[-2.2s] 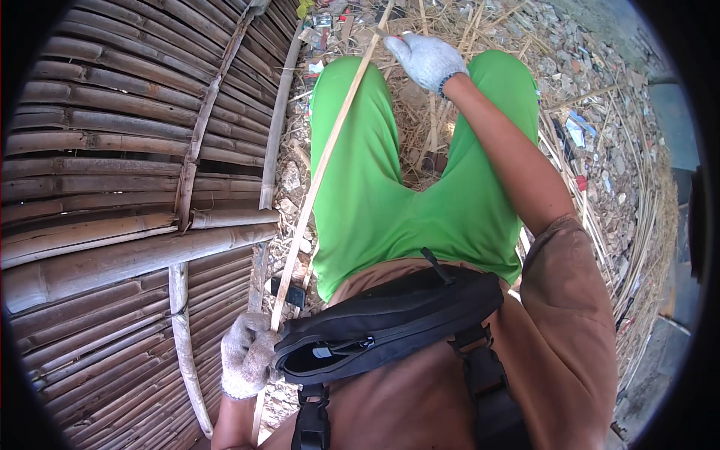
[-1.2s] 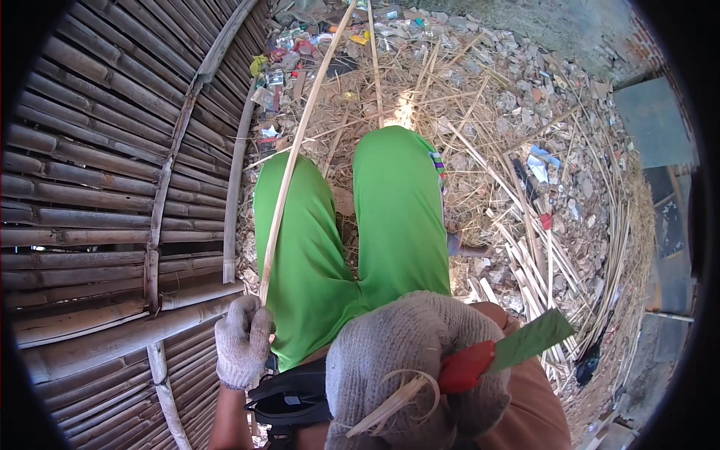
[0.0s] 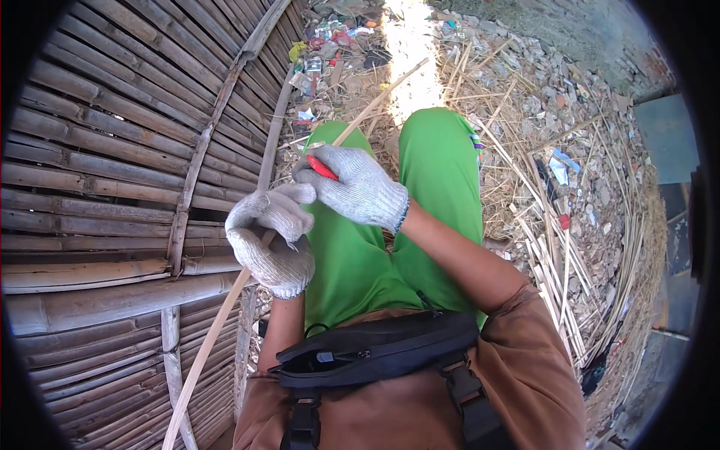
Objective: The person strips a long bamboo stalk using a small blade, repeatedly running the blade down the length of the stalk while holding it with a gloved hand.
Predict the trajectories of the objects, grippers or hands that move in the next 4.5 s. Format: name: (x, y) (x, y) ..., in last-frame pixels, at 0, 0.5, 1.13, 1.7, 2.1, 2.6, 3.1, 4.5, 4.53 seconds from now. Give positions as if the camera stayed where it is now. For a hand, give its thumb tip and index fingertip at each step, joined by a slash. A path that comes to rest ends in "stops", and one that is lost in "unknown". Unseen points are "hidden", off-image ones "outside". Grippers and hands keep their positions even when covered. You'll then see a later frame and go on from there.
long thin bamboo strip: (309, 175) (304, 184) (307, 187) (308, 181) (307, 187) (304, 196) (301, 204) (310, 215) (310, 215)
red-handled utility knife: (321, 168) (352, 154) (352, 153) (354, 151) (350, 151) stops
left hand: (228, 233)/(257, 201) (254, 289)/(294, 249) (255, 262)/(280, 220) (260, 267)/(285, 218) (271, 279)/(294, 226) (280, 304)/(305, 255) (278, 320)/(300, 273) (268, 361)/(285, 311) (264, 364)/(282, 315)
right hand: (302, 183)/(311, 167) (348, 165)/(368, 154) (344, 158)/(370, 164) (349, 156)/(368, 162) stops

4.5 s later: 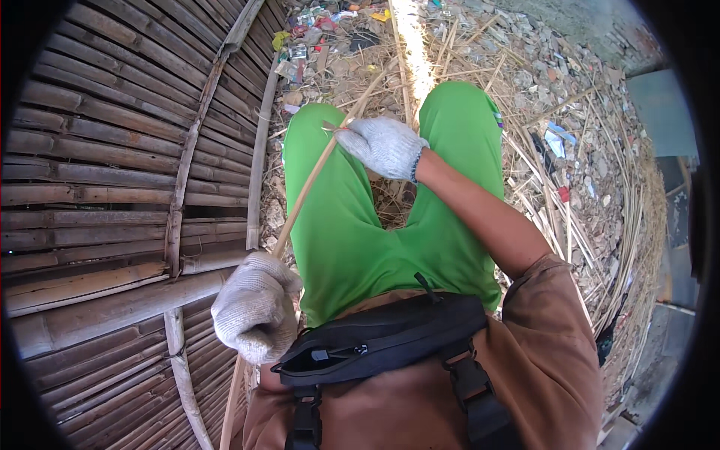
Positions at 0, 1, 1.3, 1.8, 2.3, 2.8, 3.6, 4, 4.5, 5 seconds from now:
long thin bamboo strip: (304, 196) (289, 194) (290, 195) (287, 198) (283, 215) (229, 215) (249, 164) (320, 168) (342, 140) (344, 135)
red-handled utility knife: (339, 129) (338, 133) (338, 129) (336, 133) (341, 122) (365, 70) (436, 68) (369, 114) (420, 60) (420, 62)
left hand: (267, 359)/(282, 305) (256, 330)/(269, 314) (252, 340)/(271, 321) (273, 335)/(277, 313) (261, 367)/(268, 343) (139, 388)/(159, 383) (161, 258)/(175, 236) (235, 226)/(251, 188) (206, 195)/(227, 177) (220, 172)/(236, 155)
right hand: (338, 137)/(356, 142) (338, 139)/(359, 144) (337, 138)/(359, 144) (336, 144)/(359, 150) (338, 130)/(357, 137) (354, 70)/(372, 80) (416, 63)/(404, 65) (350, 119)/(361, 113) (398, 64)/(419, 40) (409, 65)/(415, 58)

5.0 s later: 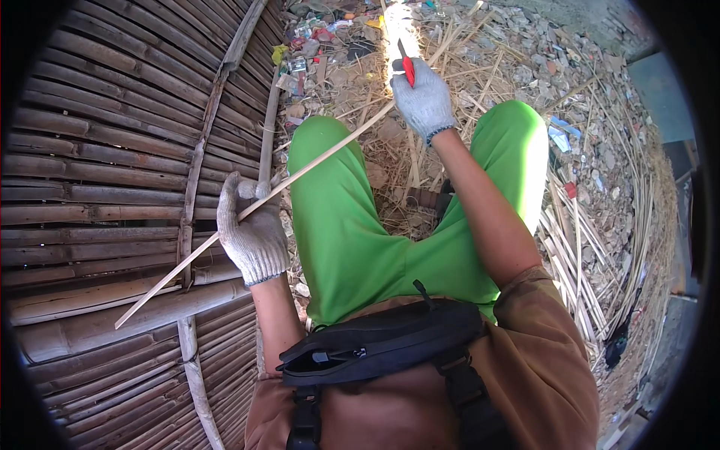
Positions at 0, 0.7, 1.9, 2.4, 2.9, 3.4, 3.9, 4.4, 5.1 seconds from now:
long thin bamboo strip: (335, 148) (327, 136) (322, 158) (320, 161) (313, 172) (304, 195) (314, 213) (306, 166) (308, 162)
red-handled utility knife: (408, 69) (406, 51) (343, 136) (335, 138) (332, 137) (335, 136) (358, 107) (583, 383) (368, 132)
left hand: (221, 191)/(234, 174) (225, 215)/(235, 186) (311, 187)/(332, 187) (317, 190)/(330, 194) (307, 206)/(321, 211) (294, 248)/(307, 251) (295, 295)/(310, 296) (308, 223)/(325, 225) (300, 225)/(318, 231)
right hand: (396, 73)/(403, 65) (388, 52)/(399, 46) (342, 143)/(355, 138) (328, 147)/(347, 142) (330, 147)/(349, 138) (331, 146)/(353, 138) (352, 116)/(373, 113) (498, 260)/(464, 288) (359, 144)/(368, 138)

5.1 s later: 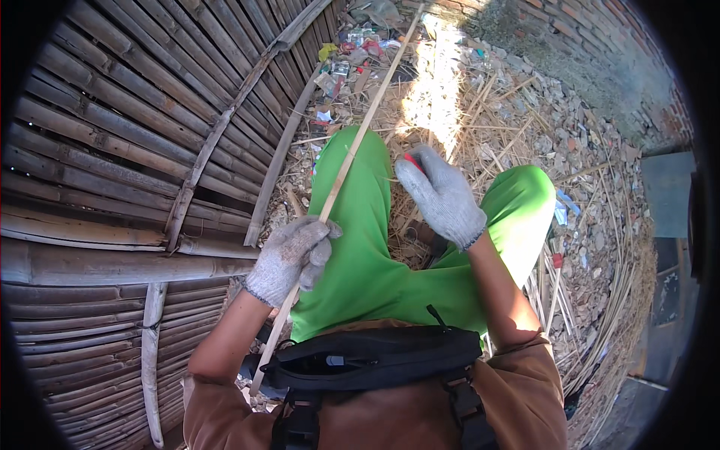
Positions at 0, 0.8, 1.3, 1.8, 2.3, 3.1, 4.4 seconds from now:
long thin bamboo strip: (344, 169) (337, 194) (338, 199) (334, 210) (341, 180) (333, 197) (337, 188)
red-handled utility knife: (409, 160) (381, 159) (378, 156) (382, 150) (375, 156) stops
left hand: (319, 227)/(333, 239) (313, 259)/(321, 271) (317, 260)/(325, 271) (310, 279)/(320, 290) (319, 235)/(330, 248) (300, 270)/(312, 282) (319, 237)/(323, 249)
right hand: (400, 169)/(405, 165) (371, 162)/(393, 167) (368, 159)/(394, 165) (371, 154)/(395, 165) (366, 164)/(390, 170) (366, 166)/(389, 172) (369, 167)/(395, 176)

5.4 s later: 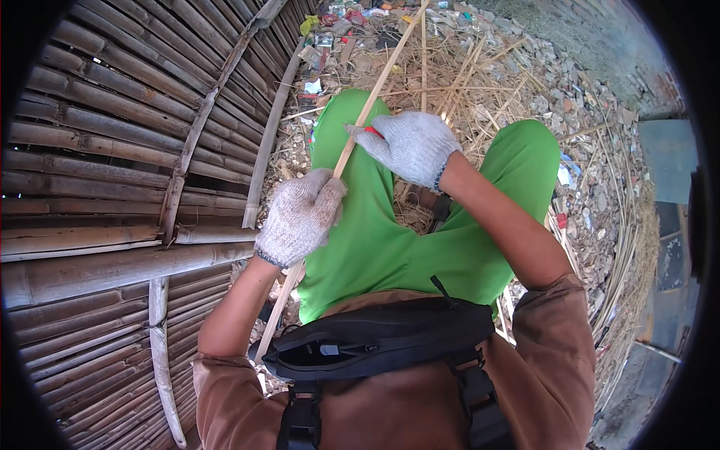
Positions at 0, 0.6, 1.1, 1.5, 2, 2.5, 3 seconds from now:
long thin bamboo strip: (348, 148) (343, 161) (327, 197) (312, 206) (341, 160) (340, 156) (335, 163)
red-handled utility knife: (369, 130) (368, 131) (370, 128) (404, 96) (373, 121) (363, 134) (359, 141)
left hand: (340, 185)/(339, 200) (326, 220)/(322, 224) (302, 280)/(294, 285) (279, 309)/(284, 309) (326, 206)/(327, 202) (327, 202)/(319, 203) (320, 211)/(317, 204)
right hand: (358, 138)/(386, 144) (359, 138)/(386, 142) (360, 136)/(386, 142) (387, 104)/(406, 112) (360, 125)/(391, 136) (351, 141)/(382, 150) (350, 145)/(380, 150)

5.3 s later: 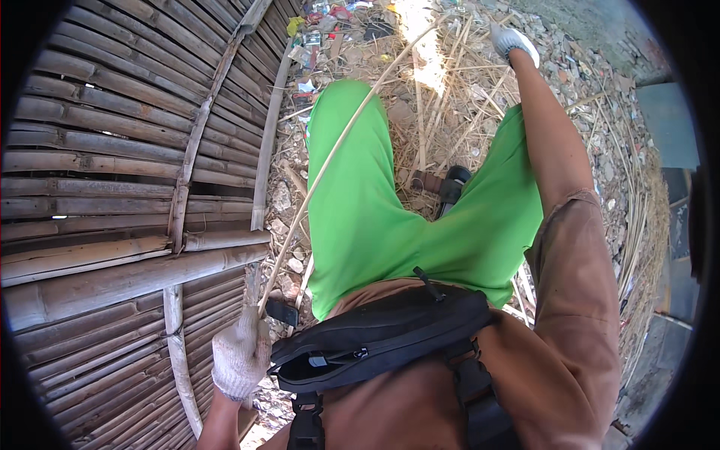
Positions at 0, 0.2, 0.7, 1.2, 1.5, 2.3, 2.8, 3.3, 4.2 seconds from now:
long thin bamboo strip: (312, 189) (323, 178) (354, 148) (360, 129) (349, 120) (344, 121) (346, 122) (343, 137) (340, 143)
red-handled utility knife: (496, 28) (474, 20) (403, 42) (390, 37) (368, 65) (368, 101) (363, 109) (371, 96) (368, 104)
left hand: (259, 328)/(258, 312) (268, 317)/(273, 315) (318, 248)/(331, 253) (341, 194)/(357, 204) (345, 159)/(360, 168) (348, 126)/(357, 143) (351, 123)/(357, 140) (347, 148)/(353, 163) (343, 160)/(349, 174)
right hand: (483, 18)/(498, 30) (464, 16)/(478, 26) (379, 47)/(398, 59) (369, 51)/(377, 50) (354, 69)/(372, 78) (361, 109)/(385, 111) (357, 114)/(382, 116) (365, 107)/(388, 110) (361, 112)/(385, 117)

